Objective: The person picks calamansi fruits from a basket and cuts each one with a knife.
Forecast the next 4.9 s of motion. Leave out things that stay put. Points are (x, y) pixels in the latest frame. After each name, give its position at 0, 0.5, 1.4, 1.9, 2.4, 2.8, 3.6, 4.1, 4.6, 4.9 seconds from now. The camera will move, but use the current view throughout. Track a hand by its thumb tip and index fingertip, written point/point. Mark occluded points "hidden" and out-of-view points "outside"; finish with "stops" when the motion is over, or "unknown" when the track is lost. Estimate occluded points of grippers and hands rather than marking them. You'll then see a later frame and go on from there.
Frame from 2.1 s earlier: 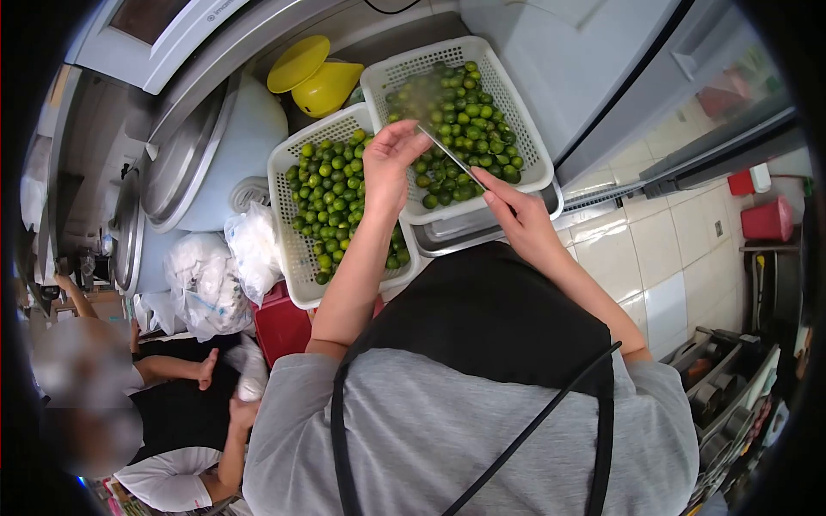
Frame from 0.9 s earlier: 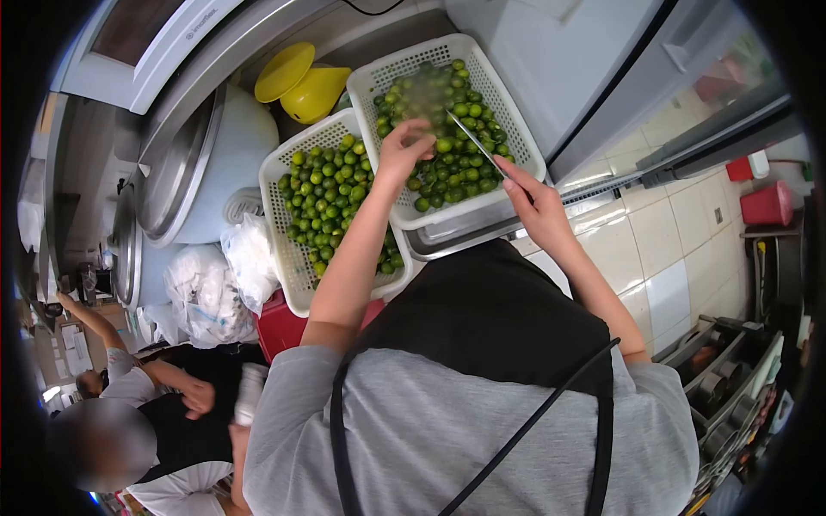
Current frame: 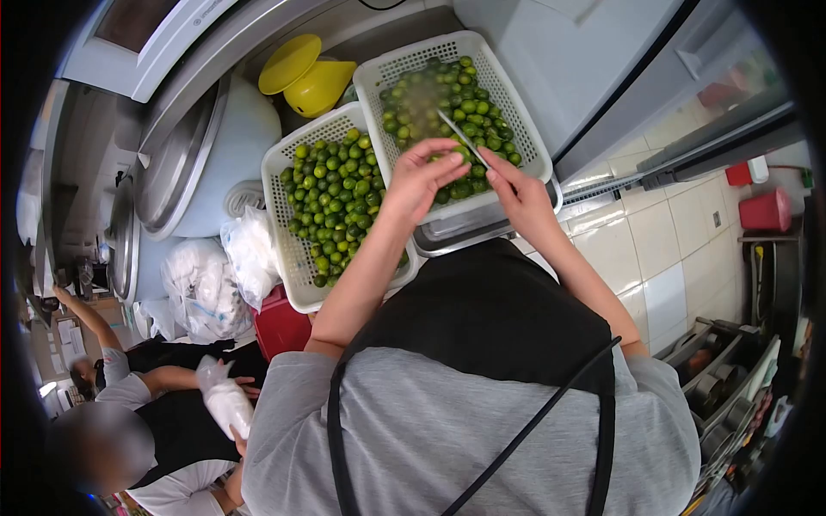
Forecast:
kitchen knife: (475, 152) (468, 156) (493, 148) (477, 158) (500, 149) (474, 165) (505, 154) (503, 136) (481, 148) (462, 128)
green calamansi fruit: (461, 152) (444, 143) hidden hidden hidden hidden hidden hidden hidden hidden
green calamansi fruit: hidden hidden (443, 155) (442, 137) (448, 143) (436, 130) hidden hidden hidden hidden
left hand: (449, 154)/(451, 144) (446, 148)/(444, 136) (433, 168)/(435, 151) (432, 140)/(435, 128) (442, 144)/(443, 128) (439, 138)/(433, 123) (383, 192)/(381, 182) (445, 140)/(442, 128) (428, 132)/(421, 120) (447, 145)/(444, 132)
right hand: (491, 174)/(485, 151) (489, 183)/(480, 163) (506, 175)/(503, 149) (496, 180)/(487, 159) (509, 167)/(504, 153) (498, 193)/(491, 168) (529, 181)/(519, 162) (527, 166)/(516, 144) (506, 167)/(489, 144) (485, 150)/(475, 127)

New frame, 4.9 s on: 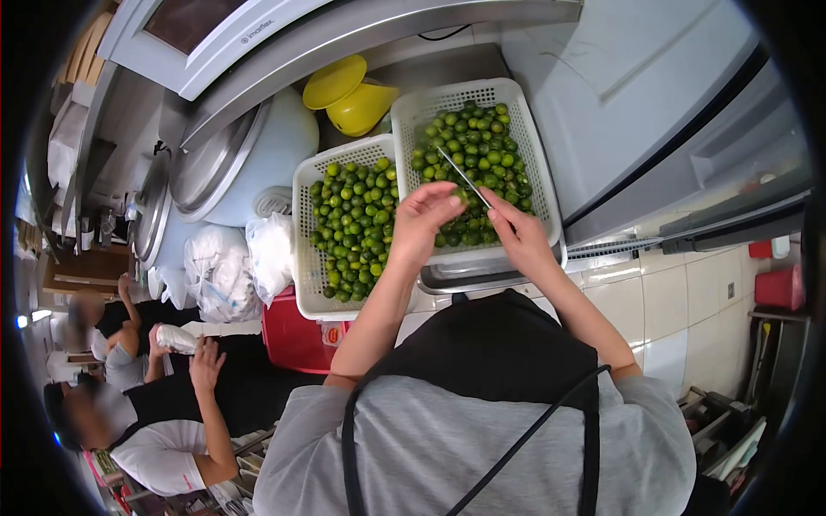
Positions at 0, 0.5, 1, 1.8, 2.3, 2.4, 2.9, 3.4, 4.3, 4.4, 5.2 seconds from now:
kitchen knife: (475, 190) (447, 209) (501, 206) (507, 200) (468, 231) (465, 233) (470, 218) (503, 209) (474, 211) (474, 219) (494, 217)
green calamansi fruit: (461, 196) (434, 198) hidden hidden hidden hidden hidden hidden hidden hidden hidden
green calamansi fruit: hidden hidden hidden (451, 195) (430, 199) (425, 196) (439, 194) hidden hidden hidden hidden
left hand: (458, 205)/(457, 191) (432, 201)/(432, 190) (368, 238)/(368, 222) (452, 203)/(455, 181) (427, 203)/(423, 186) (427, 203)/(421, 186) (426, 195)/(429, 187) (441, 226)/(437, 215) (443, 202)/(440, 184) (441, 197)/(435, 180) (421, 177)/(430, 173)
right hand: (492, 214)/(487, 189) (463, 234)/(458, 210) (516, 245)/(510, 222) (522, 236)/(519, 213) (487, 256)/(478, 231) (487, 258)/(478, 233) (490, 242)/(480, 218) (521, 239)/(517, 214) (493, 240)/(487, 216) (493, 249)/(486, 225) (513, 247)/(508, 223)

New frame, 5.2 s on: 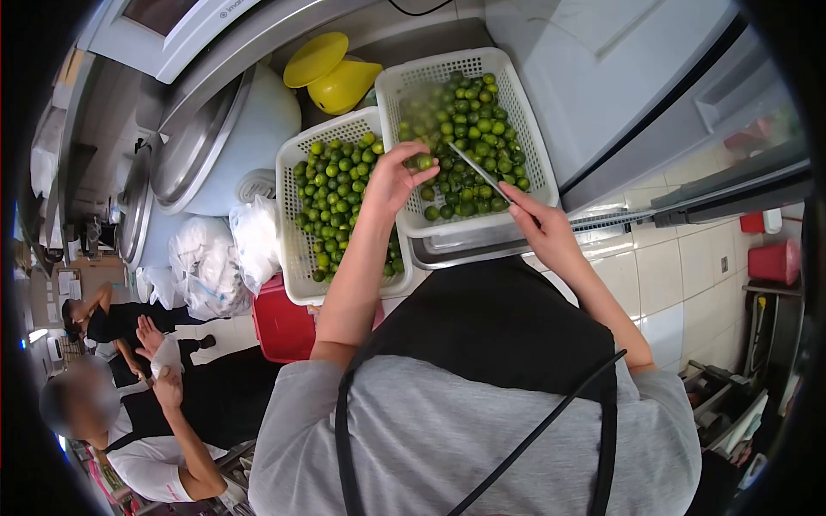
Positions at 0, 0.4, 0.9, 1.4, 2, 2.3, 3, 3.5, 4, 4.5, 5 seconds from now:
kitchen knife: (490, 181) (498, 178) (474, 176) (480, 169) (477, 172) (476, 174) (476, 173) (491, 179) (495, 159) (472, 176) (471, 177)
green calamansi fruit: hidden hidden (440, 158) (440, 149) (438, 148) (438, 151) (435, 145) (382, 167) hidden hidden hidden
left hand: (411, 144)/(420, 140) (444, 198)/(448, 187) (439, 163)/(440, 148) (439, 156)/(436, 140) (440, 156)/(435, 141) (437, 160)/(436, 144) (448, 154)/(437, 139) (376, 174)/(377, 159) (443, 195)/(448, 187) (430, 154)/(426, 139) (431, 151)/(424, 136)
right hand: (513, 210)/(506, 186) (516, 207)/(511, 182) (498, 204)/(489, 181) (503, 201)/(495, 177) (500, 205)/(492, 183) (498, 198)/(491, 177) (498, 202)/(491, 178) (512, 205)/(504, 183) (516, 188)/(510, 162) (496, 203)/(488, 178) (498, 204)/(489, 179)

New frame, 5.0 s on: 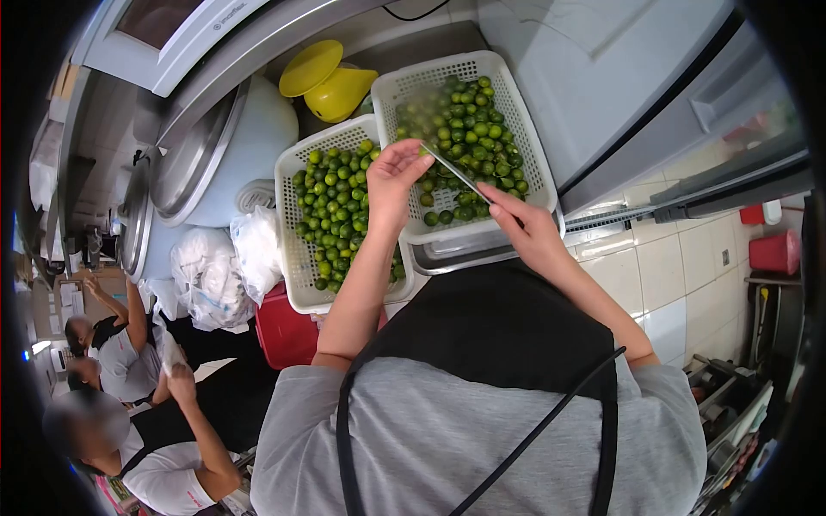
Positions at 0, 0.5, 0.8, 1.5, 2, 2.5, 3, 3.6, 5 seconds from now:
kitchen knife: (469, 183) (463, 173) (500, 176) (470, 186) (471, 169) (461, 168) (493, 180) (481, 171) (465, 179)
green calamansi fruit: (425, 151) (445, 165) hidden hidden hidden hidden hidden hidden hidden
left hand: (428, 158)/(421, 144) (432, 163)/(434, 153) (447, 197)/(444, 189) (421, 161)/(422, 148) (437, 162)/(434, 149) (438, 163)/(439, 151) (459, 201)/(452, 197) (418, 161)/(425, 142) (430, 158)/(423, 145)
right hand: (497, 209)/(487, 185) (488, 201)/(479, 177) (521, 203)/(514, 180) (493, 213)/(484, 190) (494, 198)/(487, 175) (485, 195)/(477, 174) (515, 209)/(508, 186) (502, 202)/(494, 178) (489, 207)/(479, 183)

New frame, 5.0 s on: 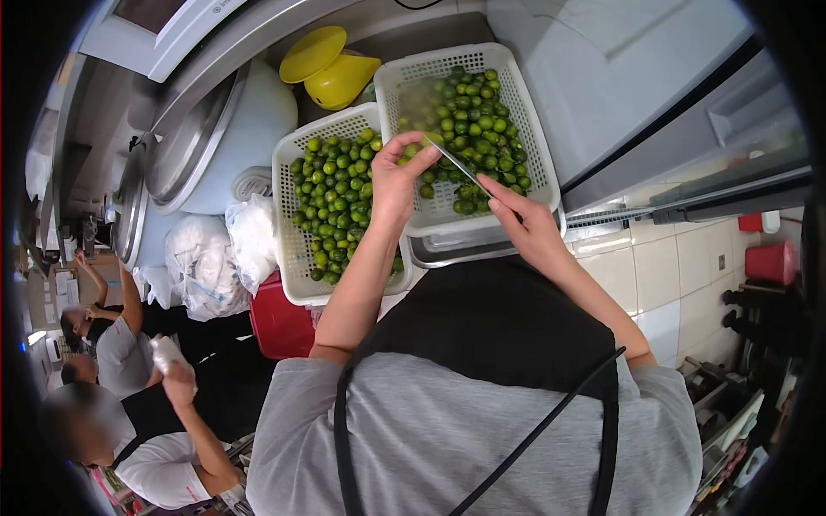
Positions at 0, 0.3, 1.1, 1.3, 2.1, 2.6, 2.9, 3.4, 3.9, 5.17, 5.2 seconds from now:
kitchen knife: (470, 174) (459, 163) (502, 156) (501, 167) (491, 138) (472, 154) (467, 177) (502, 176) (516, 158) (476, 173) (476, 173)
green calamansi fruit: hidden hidden hidden (442, 148) (471, 169) (427, 148) (424, 144) (423, 138) hidden hidden hidden
green calamansi fruit: hidden hidden hidden hidden hidden hidden hidden hidden (483, 167) (436, 140) (436, 141)
yellow-green calamansi fruit: hidden hidden hidden hidden hidden hidden hidden hidden (465, 165) (413, 151) (413, 151)
left hand: (434, 152)/(427, 138) (436, 157)/(434, 143) (423, 169)/(424, 158) (442, 158)/(440, 135) (472, 187)/(468, 161) (432, 163)/(421, 138) (431, 153)/(418, 136) (413, 142)/(419, 128) (486, 181)/(485, 165) (439, 149)/(434, 134) (438, 147)/(433, 133)
right hand: (494, 205)/(484, 179) (483, 193)/(474, 169) (522, 188)/(517, 161) (521, 199)/(514, 172) (497, 169)/(495, 138) (496, 194)/(493, 168) (494, 209)/(483, 183) (523, 208)/(515, 188) (533, 197)/(530, 170) (502, 206)/(492, 180) (501, 209)/(491, 182)

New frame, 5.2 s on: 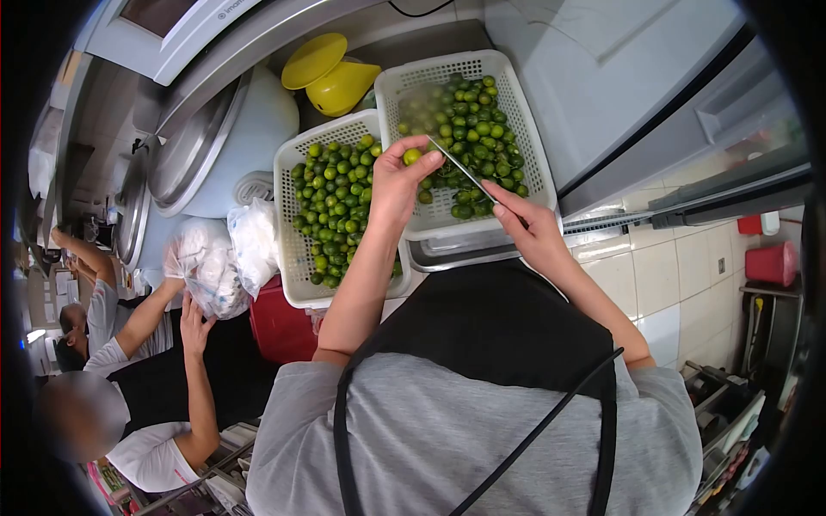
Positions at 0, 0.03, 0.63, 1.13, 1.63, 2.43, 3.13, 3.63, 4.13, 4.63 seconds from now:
kitchen knife: (472, 177) (472, 177) (495, 177) (509, 165) (484, 172) (474, 177) (480, 174) (471, 170) (505, 182) (493, 178)
left hand: (436, 154)/(432, 140) (435, 152)/(431, 139) (417, 141)/(425, 135) (466, 197)/(453, 184) (442, 172)/(444, 154) (437, 163)/(434, 149) (445, 168)/(441, 154) (451, 162)/(452, 154) (456, 215)/(454, 205) (437, 161)/(442, 149)
right hand: (498, 209)/(488, 184) (497, 212)/(487, 186) (518, 208)/(511, 184) (531, 202)/(527, 177) (505, 205)/(498, 181) (497, 210)/(488, 187) (504, 203)/(497, 181) (494, 199)/(487, 176) (524, 213)/(519, 189) (511, 208)/(504, 183)

